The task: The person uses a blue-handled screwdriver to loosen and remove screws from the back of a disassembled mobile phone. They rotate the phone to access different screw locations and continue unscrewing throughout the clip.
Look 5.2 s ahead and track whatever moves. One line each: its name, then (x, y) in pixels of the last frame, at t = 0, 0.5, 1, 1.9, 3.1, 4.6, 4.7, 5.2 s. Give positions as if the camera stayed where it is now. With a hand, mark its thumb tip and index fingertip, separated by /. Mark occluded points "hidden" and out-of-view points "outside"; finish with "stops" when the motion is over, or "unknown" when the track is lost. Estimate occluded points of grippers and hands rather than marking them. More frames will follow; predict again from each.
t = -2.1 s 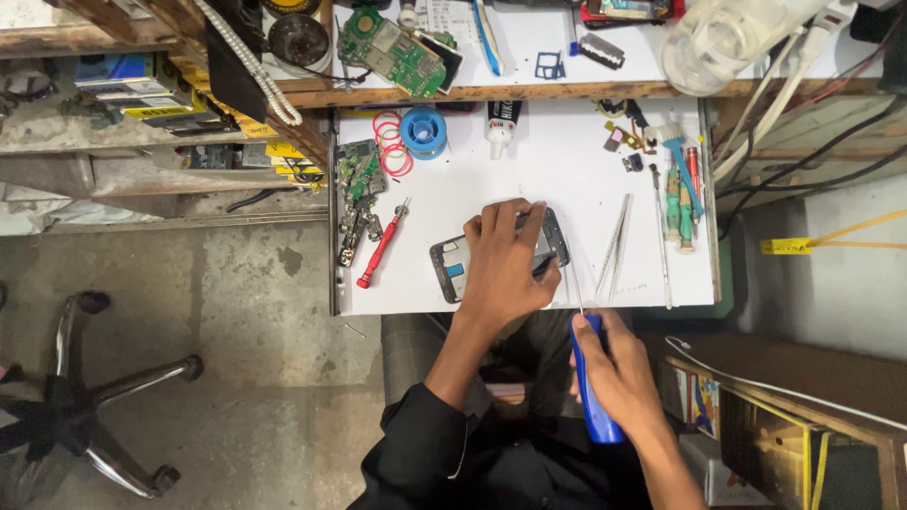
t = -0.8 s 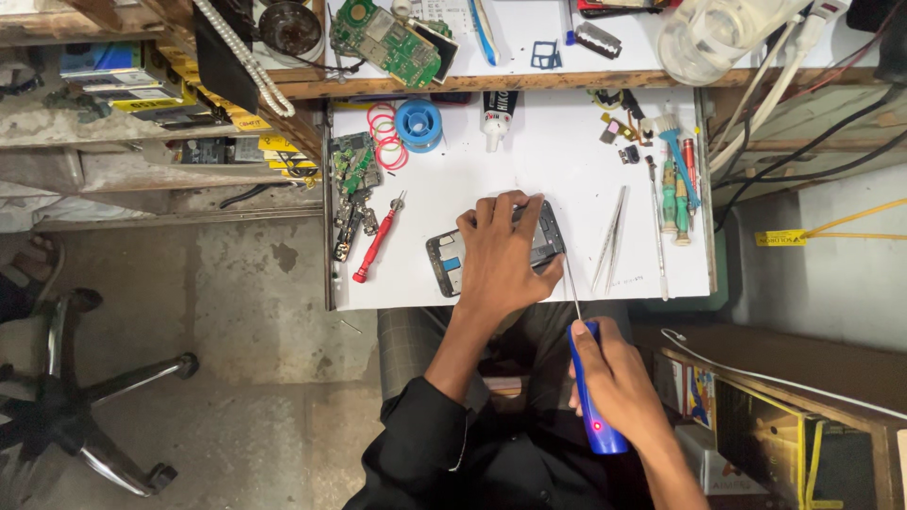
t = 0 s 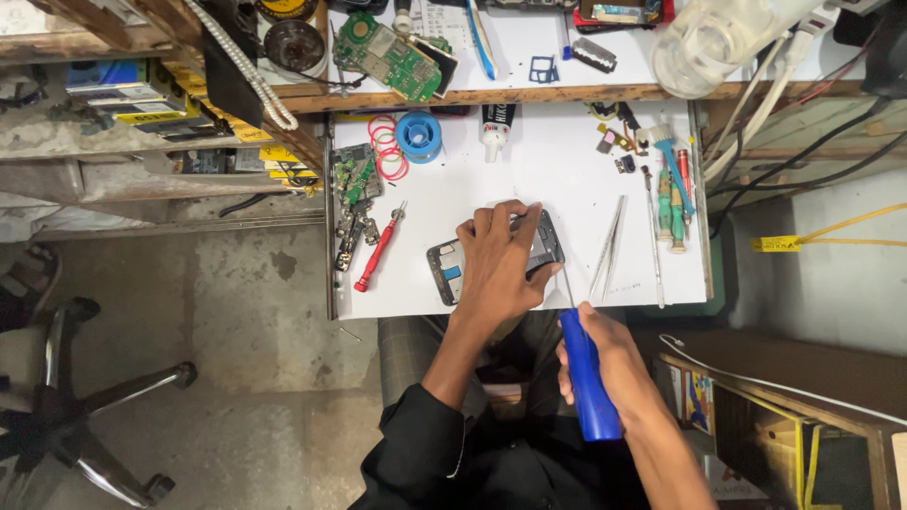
blue-handled electric screwdriver: (587, 368) (586, 366) (578, 341) (587, 351) (575, 340) (588, 364) (593, 372) (593, 386)
disassembled phone frame: (495, 258) (495, 259) (494, 259) (495, 259) (494, 258) (495, 213) stops
left hand: (554, 273)/(535, 209) (554, 274)/(533, 209) (551, 276)/(534, 212) (553, 276)/(531, 213) (547, 276)/(519, 198) (524, 250)/(518, 211) (508, 255)/(519, 212) (548, 261)/(531, 205)
right hand: (588, 303)/(565, 332) (593, 300)/(560, 327) (583, 275)/(555, 299) (590, 284)/(558, 309) (563, 281)/(556, 307) (566, 313)/(564, 317) (573, 323)/(568, 325) (571, 335)/(571, 325)

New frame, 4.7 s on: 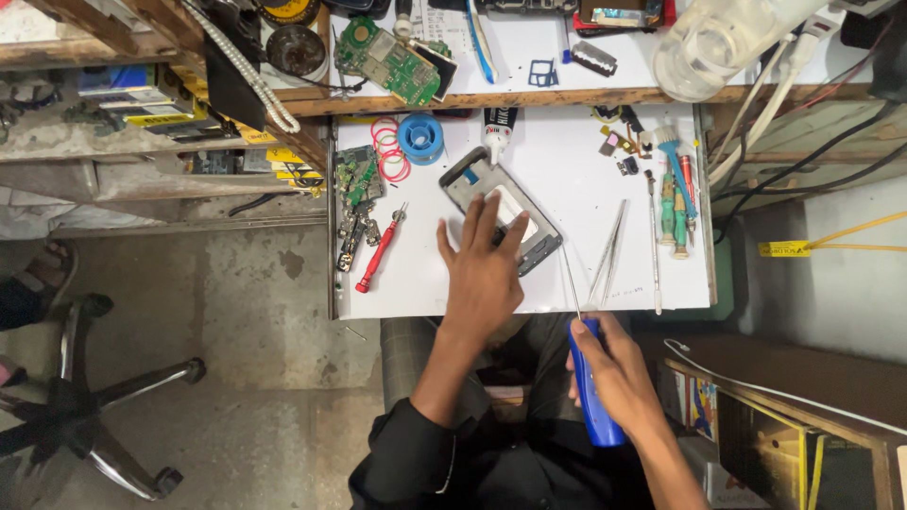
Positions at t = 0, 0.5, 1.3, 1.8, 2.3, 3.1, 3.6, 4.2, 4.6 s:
blue-handled electric screwdriver: (595, 375) (595, 389) (600, 404) (596, 401) (594, 399) (580, 392) (577, 392) (574, 391) (569, 390)
disassembled phone frame: (500, 213) (503, 214) (500, 227) (500, 232) stops
left hand: (511, 257)/(523, 215) (551, 263)/(535, 207) (554, 274)/(531, 222) (555, 276)/(531, 223) (557, 274)/(531, 223) (560, 274)/(532, 225) (556, 275)/(530, 225) (563, 271)/(528, 224) (562, 270)/(527, 228)
right hand: (575, 326)/(571, 328) (574, 338)/(575, 328) (582, 347)/(575, 343) (576, 342)/(576, 341) (575, 339)/(575, 340) (575, 335)/(566, 337) (573, 332)/(563, 338) stops

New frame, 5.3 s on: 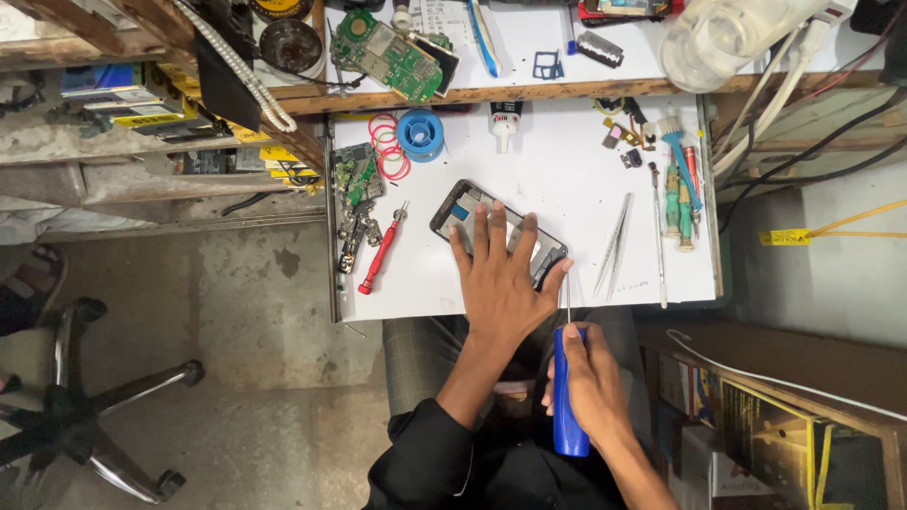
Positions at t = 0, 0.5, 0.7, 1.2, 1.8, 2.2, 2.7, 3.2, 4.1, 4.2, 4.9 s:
blue-handled electric screwdriver: (570, 385) (574, 381) (581, 386) (576, 384) (605, 389) (610, 415) (612, 405) (600, 395) (617, 365) (615, 361) (587, 362)
disassembled phone frame: (499, 235) (499, 237) (498, 235) (499, 234) (503, 235) (505, 233) (506, 233) (503, 233) (518, 226) (518, 226) (560, 240)
left hand: (569, 261)/(529, 216) (567, 265)/(530, 219) (555, 258)/(529, 213) (555, 261)/(527, 212) (547, 295)/(502, 225) (538, 306)/(505, 221) (543, 298)/(505, 222) (539, 299)/(503, 223) (510, 289)/(479, 218) (531, 290)/(475, 230) (532, 300)/(481, 223)
right hand: (571, 329)/(559, 334) (576, 323)/(563, 332) (585, 328)/(567, 332) (573, 327)/(559, 334) (583, 334)/(575, 343) (573, 358)/(571, 369) (579, 351)/(583, 356) (577, 343)/(583, 353) (588, 324)/(588, 313) (586, 318)/(585, 309) (551, 327)/(563, 320)

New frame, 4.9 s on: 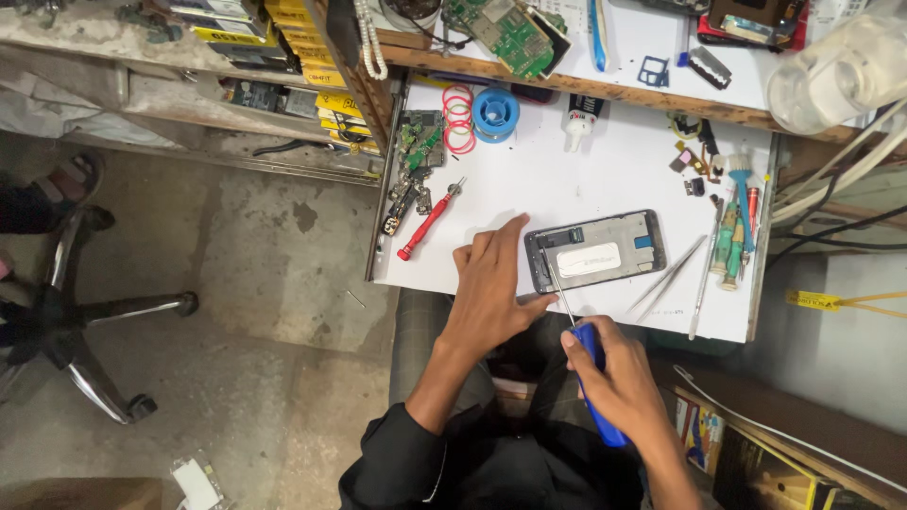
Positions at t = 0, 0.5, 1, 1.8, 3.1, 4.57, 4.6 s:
blue-handled electric screwdriver: (592, 377) (594, 363) (591, 361) (579, 365) (574, 366) (616, 424) (619, 424)
disassembled phone frame: (595, 252) (593, 250) (592, 249) (591, 250) (578, 242) (579, 228) (580, 228)
left hand: (552, 305)/(521, 218) (553, 306)/(523, 212) (552, 304)/(523, 220) (544, 302)/(523, 217) (546, 300)/(512, 221) (550, 306)/(555, 236) (551, 305)/(556, 235)
right hand: (565, 336)/(576, 331) (559, 319)/(576, 339) (557, 319)/(575, 335) (545, 316)/(567, 331) (558, 313)/(562, 326) (576, 366)/(581, 383) (576, 366)/(583, 383)

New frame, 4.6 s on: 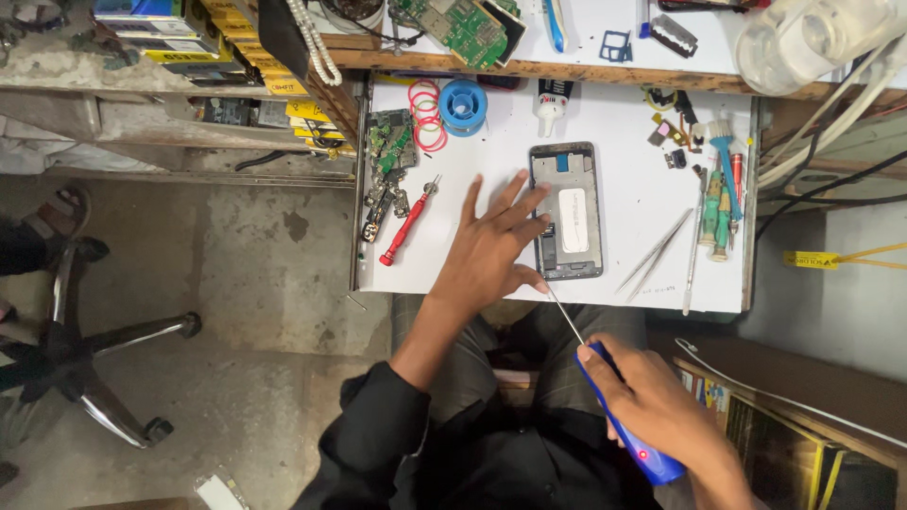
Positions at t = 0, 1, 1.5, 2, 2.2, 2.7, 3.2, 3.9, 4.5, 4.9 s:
blue-handled electric screwdriver: (624, 405) (633, 410) (639, 403) (640, 394) (631, 402) (635, 406) (633, 404) (628, 402) (622, 385) (625, 398)
right hand: (575, 351)/(584, 367) (579, 356)/(595, 372) (579, 355)/(596, 360) (577, 344)/(594, 353) (576, 352)/(595, 363) (579, 355)/(600, 368) (579, 352)/(597, 366) (575, 351)/(595, 341) (569, 332)/(585, 350) (567, 339)/(592, 362)

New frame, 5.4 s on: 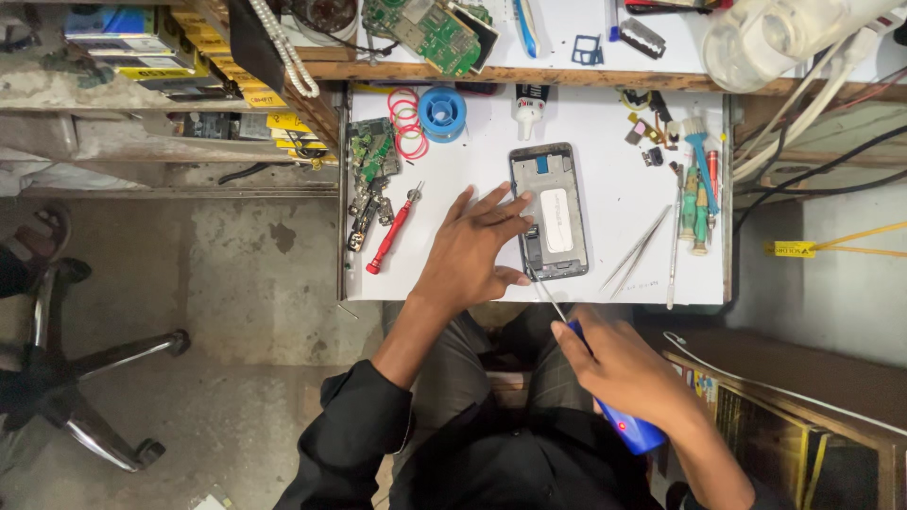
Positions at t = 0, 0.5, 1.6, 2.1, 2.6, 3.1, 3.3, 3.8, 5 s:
blue-handled electric screwdriver: (609, 381) (618, 376) (611, 362) (600, 358) (610, 385) (606, 372) (610, 375) (597, 358) (602, 383)
left hand: (524, 288)/(528, 224) (525, 284)/(533, 218) (517, 280)/(542, 220) (516, 279)/(539, 219) (524, 283)/(541, 204) (536, 282)/(516, 174) (540, 281)/(520, 171) (522, 224)/(501, 211) (467, 215)/(488, 216)
right hand: (553, 327)/(576, 340) (563, 328)/(589, 339) (545, 308)/(573, 316) (549, 308)/(575, 325) (551, 337)/(579, 344) (558, 326)/(571, 322) (561, 329)/(576, 337) (562, 326)/(586, 305) (577, 330)/(569, 331)

